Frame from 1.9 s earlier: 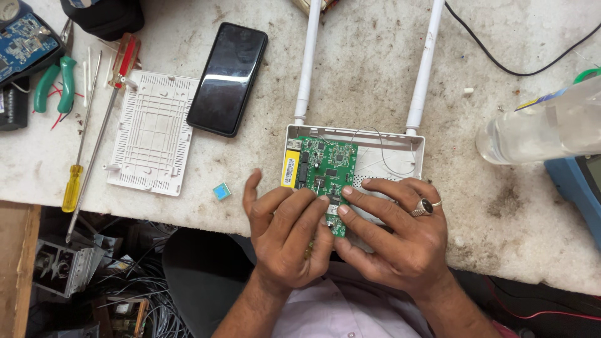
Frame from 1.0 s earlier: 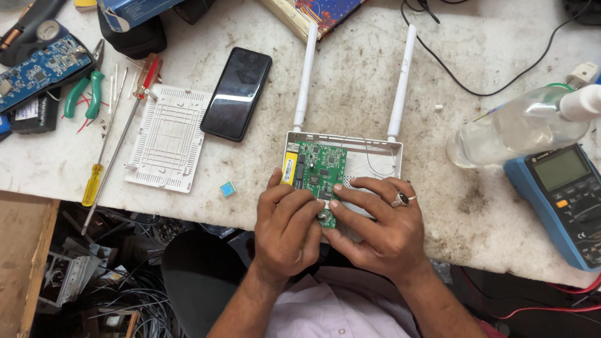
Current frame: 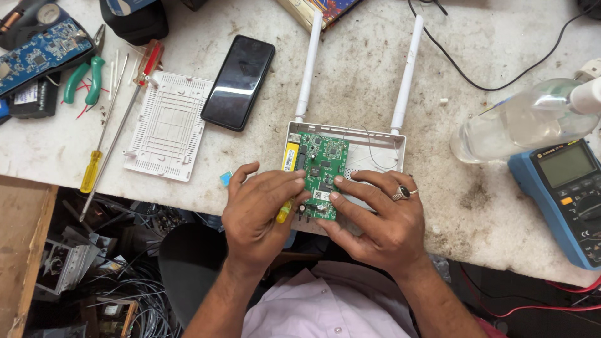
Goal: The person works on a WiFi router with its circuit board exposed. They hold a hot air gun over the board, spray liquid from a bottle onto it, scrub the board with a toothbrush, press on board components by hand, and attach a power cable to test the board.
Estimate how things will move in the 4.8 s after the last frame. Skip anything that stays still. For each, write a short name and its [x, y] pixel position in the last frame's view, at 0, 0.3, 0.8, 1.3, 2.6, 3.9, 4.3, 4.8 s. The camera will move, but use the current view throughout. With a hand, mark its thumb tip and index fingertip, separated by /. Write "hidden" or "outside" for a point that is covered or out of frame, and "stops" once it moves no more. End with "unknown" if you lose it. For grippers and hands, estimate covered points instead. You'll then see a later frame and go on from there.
left hand: [306, 197]/[302, 186] [311, 195]/[307, 188] [309, 189]/[307, 181] [310, 187]/[306, 179] [308, 183]/[304, 178] [310, 182]/[305, 178] [310, 188]/[306, 184] [314, 191]/[310, 188]

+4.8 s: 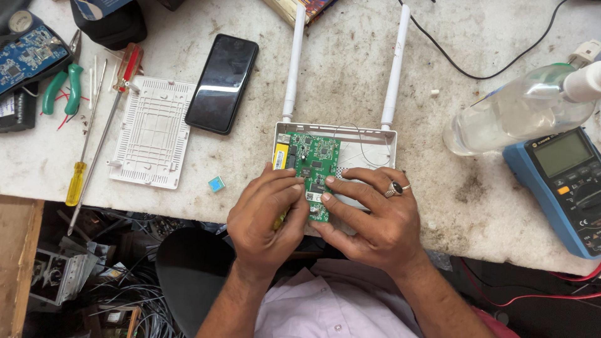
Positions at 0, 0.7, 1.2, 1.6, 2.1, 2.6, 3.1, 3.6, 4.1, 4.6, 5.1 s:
small yellow screwdriver: [280, 219] [280, 218] [277, 218] [278, 219] [283, 228] [288, 238] [291, 234] [267, 296] [255, 224] [246, 163] [246, 163]
left hand: [304, 193]/[299, 190] [305, 192]/[298, 190] [305, 192]/[298, 191] [304, 192]/[297, 193] [317, 212]/[307, 184] [317, 209]/[309, 193] [316, 208]/[309, 192] [306, 293]/[310, 265] outside [225, 233]/[213, 217] [240, 298]/[235, 285]
right hand: [318, 224]/[326, 201] [318, 224]/[326, 202] [318, 225]/[326, 203] [318, 226]/[327, 202] [319, 225]/[326, 201] [321, 225]/[328, 201] [320, 225]/[327, 203] [322, 242]/[331, 210] [292, 321]/[312, 307] [284, 320]/[278, 284] [348, 329]/[352, 305]

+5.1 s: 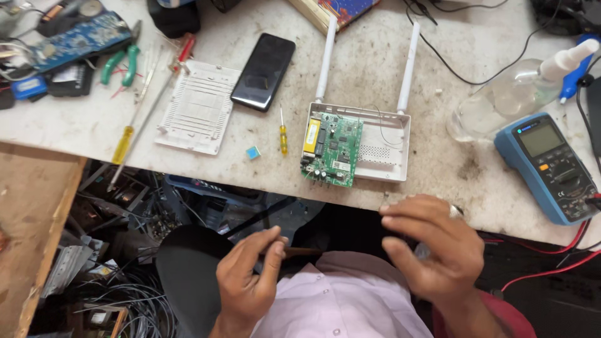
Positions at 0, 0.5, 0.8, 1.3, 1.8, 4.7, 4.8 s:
black power cable: [472, 84] [472, 84] [472, 84] [472, 84] outside [342, 56] [340, 60]
left hand: [279, 240]/[275, 227] [306, 157]/[299, 149] [310, 164]/[304, 158] [269, 200]/[264, 195] [364, 110]/[360, 102] [280, 158]/[281, 152] [285, 164]/[286, 157]
right hand: [384, 241]/[387, 224] [380, 197]/[392, 172] [400, 191]/[413, 176] [516, 51]/[520, 41] [471, 37]/[467, 33] [489, 90]/[549, 13] [401, 161]/[423, 115]

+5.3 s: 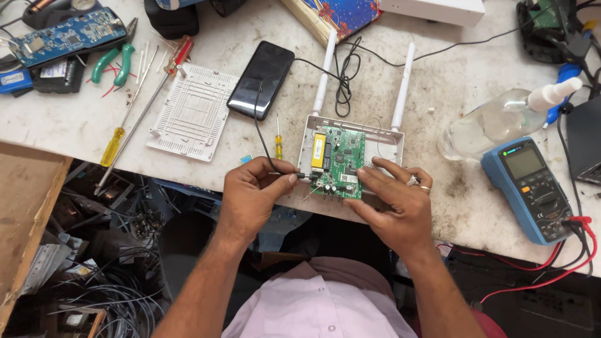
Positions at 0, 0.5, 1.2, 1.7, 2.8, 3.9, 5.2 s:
blue fiber connector: hidden hidden hidden [293, 218] [293, 218] [291, 215] [244, 189]
left hand: [293, 177]/[294, 170] [295, 176]/[295, 161] [272, 251]/[269, 238] [322, 234]/[315, 233] [322, 279]/[312, 268] [304, 220]/[297, 203] [254, 200]/[241, 184]
right hand: [349, 203]/[360, 172] [346, 203]/[361, 176] [393, 204]/[402, 183] [395, 219]/[392, 198] [400, 228]/[401, 213] [370, 213]/[380, 184] [373, 190]/[379, 185]

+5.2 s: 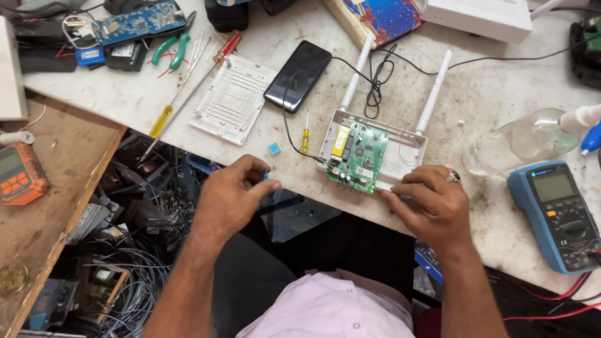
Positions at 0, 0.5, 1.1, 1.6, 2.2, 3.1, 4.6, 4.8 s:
blue fiber connector: [266, 176] [236, 152] [243, 154] [243, 154] [243, 157] [244, 162] stops
left hand: [273, 185]/[264, 170] [247, 166]/[260, 153] [236, 193]/[235, 202] [273, 212]/[274, 208] [235, 162]/[229, 147] [249, 163]/[243, 142] [286, 223]/[278, 225] [314, 235]/[308, 226]
right hand: [388, 192]/[394, 187] [388, 183]/[397, 179] [389, 186]/[396, 173] [392, 185]/[398, 177] [251, 166]/[259, 162] [345, 191]/[348, 187] [400, 178]/[413, 159] [383, 187]/[406, 156]

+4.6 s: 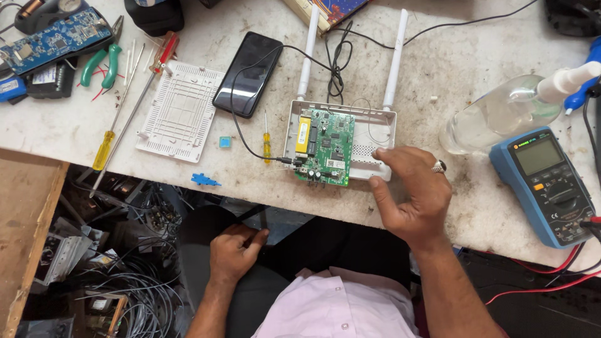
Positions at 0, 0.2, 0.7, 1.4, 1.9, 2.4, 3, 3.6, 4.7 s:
left hand: [265, 231]/[259, 234] [292, 245]/[284, 237] [339, 185]/[326, 137] [336, 191]/[327, 142] [343, 195]/[329, 139] [348, 196]/[334, 153] [339, 201]/[330, 146] [332, 196]/[332, 142] [334, 200]/[332, 147]
right hand: [372, 174]/[382, 153] [355, 186]/[374, 151] [348, 189]/[351, 168] [348, 193]/[353, 170] [348, 193]/[352, 171] [348, 192]/[351, 170] [348, 193]/[354, 168] stops

